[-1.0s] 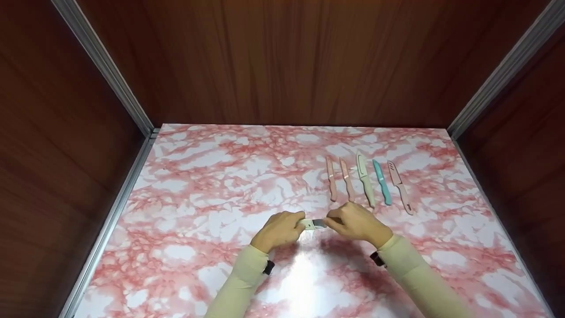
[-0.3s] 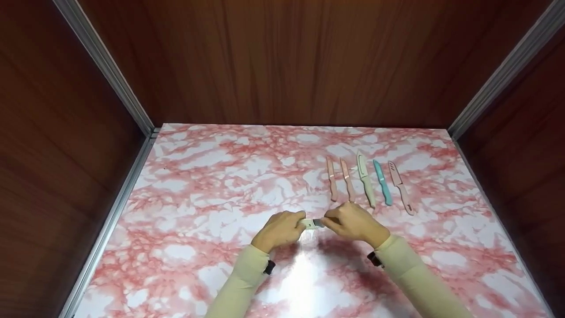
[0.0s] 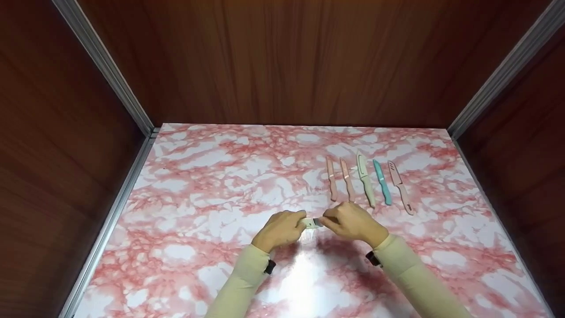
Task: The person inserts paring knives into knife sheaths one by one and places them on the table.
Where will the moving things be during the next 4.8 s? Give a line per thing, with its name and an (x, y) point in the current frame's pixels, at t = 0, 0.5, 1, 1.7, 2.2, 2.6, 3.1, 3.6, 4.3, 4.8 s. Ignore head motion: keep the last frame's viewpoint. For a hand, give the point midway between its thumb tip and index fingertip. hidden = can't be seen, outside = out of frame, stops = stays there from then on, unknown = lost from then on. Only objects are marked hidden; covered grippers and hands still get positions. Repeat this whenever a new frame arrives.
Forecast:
pale green paring knife: (320, 222) (319, 222) (319, 222) (317, 222) (318, 222) (327, 219) (332, 203) (333, 187) (329, 175) (320, 176)
pale green knife sheath: (303, 223) (304, 223) (304, 223) (304, 222) (302, 223) (306, 219) (312, 201) (316, 179) (317, 165) (314, 164)
left hand: (307, 222) (307, 221) (308, 221) (307, 221) (304, 221) (295, 217) (278, 216) (267, 219) (262, 220) (259, 221)
right hand: (328, 221) (328, 221) (329, 220) (328, 219) (326, 218) (334, 216) (340, 202) (341, 189) (335, 177) (326, 176)

